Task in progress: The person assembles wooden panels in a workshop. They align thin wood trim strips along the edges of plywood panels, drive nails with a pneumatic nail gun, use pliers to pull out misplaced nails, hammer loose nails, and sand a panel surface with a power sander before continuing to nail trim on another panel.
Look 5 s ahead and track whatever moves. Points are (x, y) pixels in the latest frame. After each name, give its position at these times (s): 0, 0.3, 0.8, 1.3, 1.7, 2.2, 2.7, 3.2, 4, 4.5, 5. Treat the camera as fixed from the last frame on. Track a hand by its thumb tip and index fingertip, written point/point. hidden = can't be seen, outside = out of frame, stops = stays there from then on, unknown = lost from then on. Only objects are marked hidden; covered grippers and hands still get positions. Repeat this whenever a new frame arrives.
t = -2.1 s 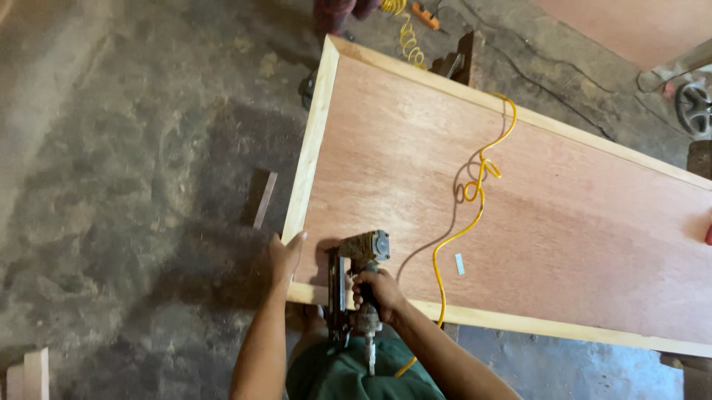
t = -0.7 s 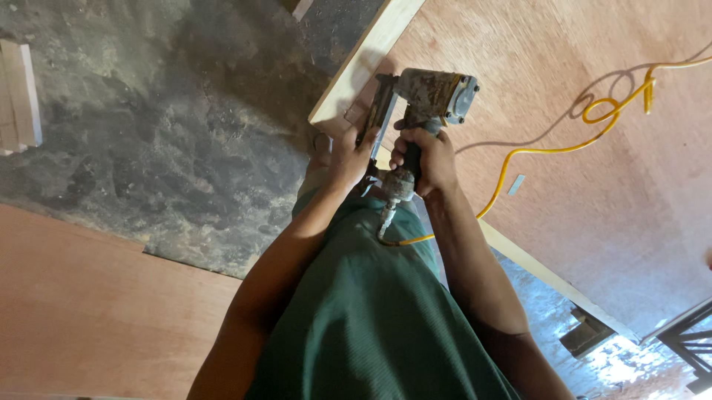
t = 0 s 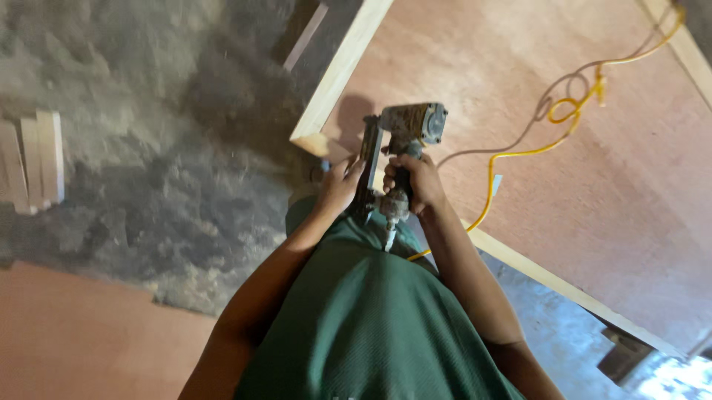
pneumatic nail gun: (403, 150) (465, 146) (484, 172) (353, 85) outside outside outside outside outside outside outside
yellow coiled air hose: (570, 109) (570, 109) (570, 109) (570, 109) (570, 109) (570, 109) (444, 48) (463, 31) outside outside outside
left hand: (363, 159)/(363, 153) (375, 141)/(379, 136) (466, 199)/(468, 177) (363, 112)/(361, 105) outside outside outside outside outside outside outside
right hand: (396, 156)/(386, 151) (461, 152)/(450, 138) (480, 195)/(489, 166) (464, 168)/(456, 164) (403, 72)/(380, 59) (385, 52)/(363, 35) (483, 16)/outside (487, 12)/outside outside outside (584, 102)/(570, 127)

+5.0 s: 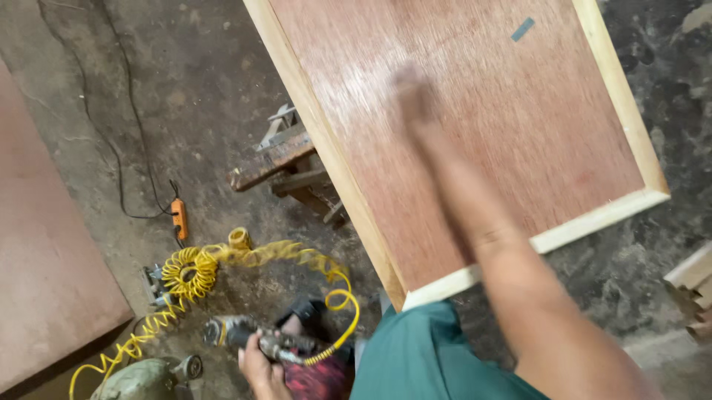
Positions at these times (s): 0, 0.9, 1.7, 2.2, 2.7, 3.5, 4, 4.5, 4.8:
pneumatic nail gun: (243, 334) (239, 349) outside (217, 389) (188, 364) (188, 367) (208, 361) (216, 357) (216, 357)
silver strip of nails: (522, 29) (504, 80) (471, 136) (451, 169) hidden hidden hidden (223, 325) (223, 325)
left hand: (252, 329)/(251, 327) (259, 343)/(247, 340) (250, 393)/(248, 397) (218, 371)/(214, 372) (189, 365)/(193, 360) (187, 364)/(171, 362) (212, 355)/(188, 361) (214, 348)/(206, 351) (245, 352)/(249, 347)
right hand: (385, 72)/(398, 52) (508, 78)/(508, 77) (436, 138)/(442, 140) (439, 169)/(460, 169) (306, 173)/(311, 167) (214, 338)/(215, 341) (217, 334)/(217, 336) (245, 329)/(252, 334) (289, 328)/(296, 334)

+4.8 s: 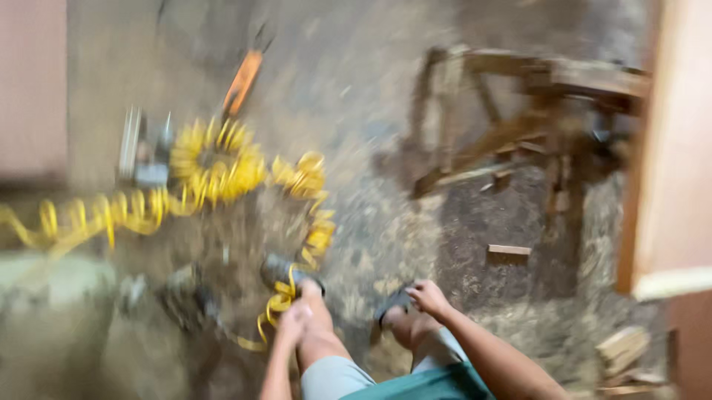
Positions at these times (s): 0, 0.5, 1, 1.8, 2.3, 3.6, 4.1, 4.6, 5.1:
left hand: (314, 297)/(312, 293) (465, 304)/(450, 292) outside (604, 228)/(576, 212) (601, 229)/(567, 219) (601, 242)/(591, 230) (593, 241)/(581, 228) (607, 234)/(580, 217) (598, 232)/(571, 217)
right hand: (399, 286)/(404, 296) (554, 322)/(550, 321) outside outside (699, 236)/outside (692, 240)/outside (694, 239)/outside outside (669, 239)/(658, 218)

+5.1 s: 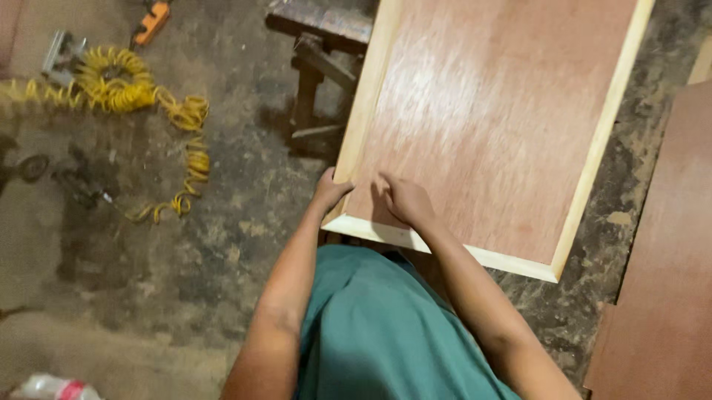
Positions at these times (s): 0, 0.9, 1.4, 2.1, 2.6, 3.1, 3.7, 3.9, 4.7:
pneumatic nail gun: (82, 186) (82, 186) (82, 186) (84, 187) (153, 191) (220, 165) (205, 169) (215, 171) (196, 166)
silver strip of nails: hidden (102, 159) (102, 159) (102, 159) (102, 159) (102, 159) (102, 159) (102, 159) (113, 141)
left hand: (359, 180)/(348, 166) (246, 203)/(240, 196) (107, 216)/(104, 221) (90, 175)/(78, 182) (140, 196)/(134, 202) (144, 172)/(137, 152) (125, 178)/(112, 181) (101, 169)/(98, 171) (115, 143)/(110, 145)
right hand: (387, 185)/(386, 165) (321, 185)/(321, 168) (121, 199)/(121, 193) (156, 233)/(165, 230) (152, 201)/(167, 198) (200, 162)/(197, 166) (194, 159)/(191, 164) (195, 166)/(193, 170) (169, 160)/(179, 164)

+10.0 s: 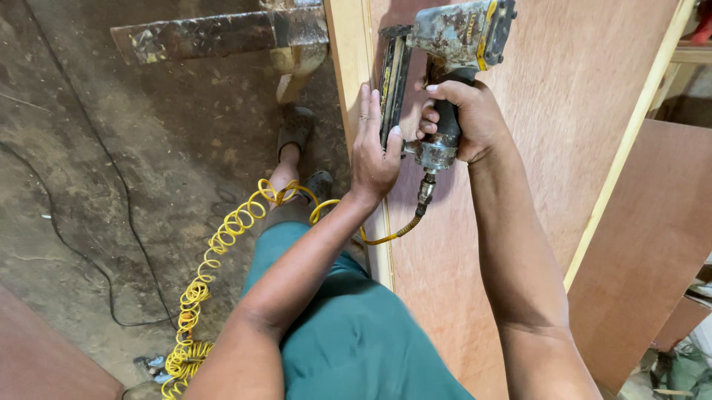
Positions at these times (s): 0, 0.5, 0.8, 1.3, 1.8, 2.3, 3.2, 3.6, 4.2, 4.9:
pneumatic nail gun: (441, 76) (440, 101) (440, 115) (438, 144) (436, 175) (436, 202) (434, 244) (435, 255) (433, 278) (433, 305)
left hand: (393, 129)/(370, 88) (393, 152)/(371, 111) (393, 164)/(372, 122) (393, 188)/(373, 149) (394, 213)/(376, 175) (395, 235)/(378, 200) (396, 274)/(380, 240) (397, 283)/(381, 250) (398, 302)/(384, 271) (399, 324)/(387, 295)
right hand: (434, 89)/(421, 86) (434, 116)/(421, 114) (434, 131)/(420, 128) (432, 161)/(419, 155) (431, 190)/(419, 184) (431, 217)/(419, 209) (429, 257)/(418, 248) (429, 269)/(419, 260) (428, 291)/(419, 282) (428, 317)/(420, 309)

